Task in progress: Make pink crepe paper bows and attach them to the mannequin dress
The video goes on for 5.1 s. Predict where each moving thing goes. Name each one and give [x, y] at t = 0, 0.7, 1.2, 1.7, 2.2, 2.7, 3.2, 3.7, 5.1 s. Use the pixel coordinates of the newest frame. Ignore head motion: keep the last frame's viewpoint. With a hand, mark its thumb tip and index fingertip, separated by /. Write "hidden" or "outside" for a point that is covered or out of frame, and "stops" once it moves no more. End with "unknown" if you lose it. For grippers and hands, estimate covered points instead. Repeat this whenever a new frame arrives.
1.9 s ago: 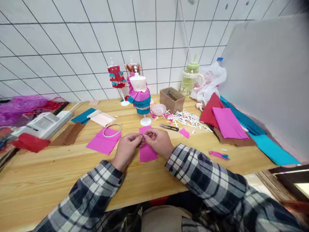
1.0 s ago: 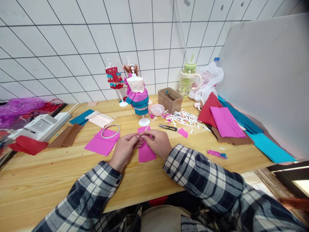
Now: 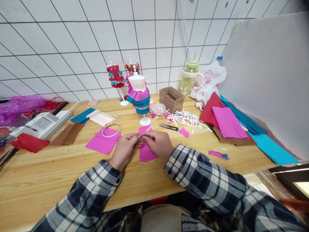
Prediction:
short white tape strip: [146, 131] [143, 135] [143, 136] [144, 135] [142, 136] [143, 136] [143, 136] [144, 134] [145, 133]

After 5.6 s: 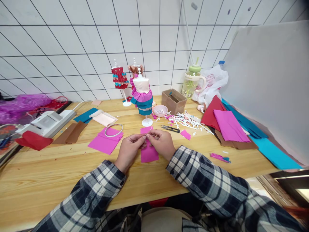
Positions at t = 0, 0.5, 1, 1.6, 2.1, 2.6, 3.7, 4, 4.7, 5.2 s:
short white tape strip: [147, 133] [146, 135] [147, 135] [151, 130] [158, 122] stops
left hand: [147, 137]/[148, 137] [147, 138]/[147, 139] [145, 136]/[144, 135] [137, 133]/[136, 132] [136, 132]/[135, 133] [140, 141]/[139, 142] [144, 145]/[143, 149] [143, 147]/[144, 149] [138, 146]/[144, 144] [138, 147]/[144, 146]
right hand: [148, 136]/[145, 137] [147, 137]/[145, 140] [150, 136]/[149, 136] [158, 130]/[157, 130] [167, 124]/[163, 122] [150, 146]/[141, 137] [145, 146]/[143, 144] [146, 146]/[146, 146] [148, 137]/[144, 133] [147, 144]/[146, 144]

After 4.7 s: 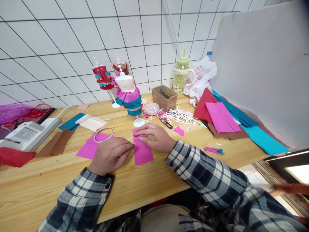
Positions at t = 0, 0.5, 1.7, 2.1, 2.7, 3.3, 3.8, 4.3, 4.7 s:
white tape roll: [104, 134] [104, 134] [104, 134] [104, 134] [104, 134] [101, 135] [90, 132] [109, 127] [126, 129]
left hand: [128, 150]/[135, 148] [129, 151]/[135, 149] [133, 139]/[134, 137] [138, 142]/[138, 139] [135, 141]/[139, 138] [110, 138]/[111, 135] [95, 134]/[94, 134] [117, 135]/[111, 126] [133, 137]/[134, 132]
right hand: [139, 139]/[133, 136] [138, 146]/[137, 146] [145, 128]/[145, 128] [138, 136]/[140, 136] [140, 138]/[139, 137] [159, 121]/[158, 123] [170, 116]/[170, 119] [172, 112]/[170, 107] [149, 127]/[145, 121]

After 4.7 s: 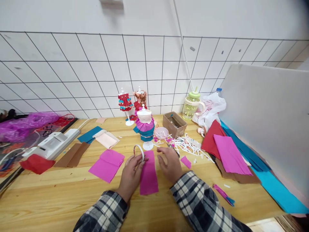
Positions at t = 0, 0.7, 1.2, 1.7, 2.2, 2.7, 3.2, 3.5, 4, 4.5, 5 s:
white tape roll: [139, 153] [143, 160] [144, 161] [142, 161] [134, 162] [112, 158] stops
short white tape strip: hidden hidden hidden hidden [144, 170] [148, 164] [150, 162] [149, 162] [150, 162] [156, 156] [154, 159]
left hand: [144, 162]/[145, 157] [148, 168]/[151, 160] [150, 169]/[152, 166] [145, 165]/[145, 166] [129, 162]/[130, 165] [120, 158]/[116, 155] [143, 160]/[144, 164] [145, 163]/[144, 166] [145, 162]/[144, 167] [152, 158]/[156, 158] [153, 163]/[156, 161]
right hand: [161, 156]/[157, 149] [150, 164]/[151, 161] [153, 163]/[151, 159] [161, 156]/[160, 157] [152, 171]/[148, 175] [156, 161]/[157, 165] [156, 160]/[156, 163] [156, 160]/[157, 163] [156, 161]/[157, 164] [162, 155]/[159, 153] [156, 161]/[154, 161]

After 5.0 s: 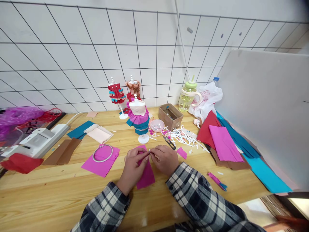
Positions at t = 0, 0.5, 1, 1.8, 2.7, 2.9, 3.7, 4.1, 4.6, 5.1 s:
pink crepe paper strip: [146, 172] [146, 172] [146, 172] [146, 172] [146, 172] [146, 172] [146, 172] [146, 172] [142, 153] [137, 151]
short white tape strip: [149, 151] [146, 155] [145, 157] [148, 157] [150, 151] [151, 150] [161, 141] stops
left hand: [148, 156]/[151, 154] [145, 154]/[146, 156] [144, 156]/[147, 156] [147, 157]/[149, 157] [141, 153]/[141, 155] [140, 152]/[139, 152] [138, 151]/[138, 151] [140, 153]/[140, 153] [147, 158]/[148, 155] [164, 169]/[162, 166]
right hand: [152, 154]/[149, 153] [148, 156]/[145, 155] [148, 158]/[145, 155] [149, 156]/[148, 154] [157, 149]/[157, 151] [158, 149]/[158, 150] [172, 142]/[166, 133] [149, 153]/[146, 150] [157, 149]/[156, 150] [165, 146]/[163, 147]

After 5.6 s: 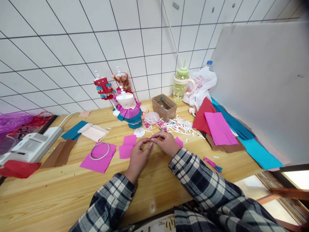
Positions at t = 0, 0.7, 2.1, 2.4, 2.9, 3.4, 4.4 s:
pink crepe paper strip: [127, 146] [127, 146] [120, 139] [125, 157] [113, 145] [123, 166] [128, 153]
left hand: [153, 144]/[152, 140] [150, 148]/[151, 150] [123, 139]/[122, 138] [133, 150]/[133, 149] [115, 140]/[113, 139] [137, 156]/[131, 156] [123, 139]/[122, 136]
right hand: [151, 139]/[150, 138] [157, 146]/[156, 146] [156, 137]/[153, 132] [138, 153]/[135, 148] [136, 166]/[131, 157] [139, 156]/[135, 147] [139, 167]/[137, 164]

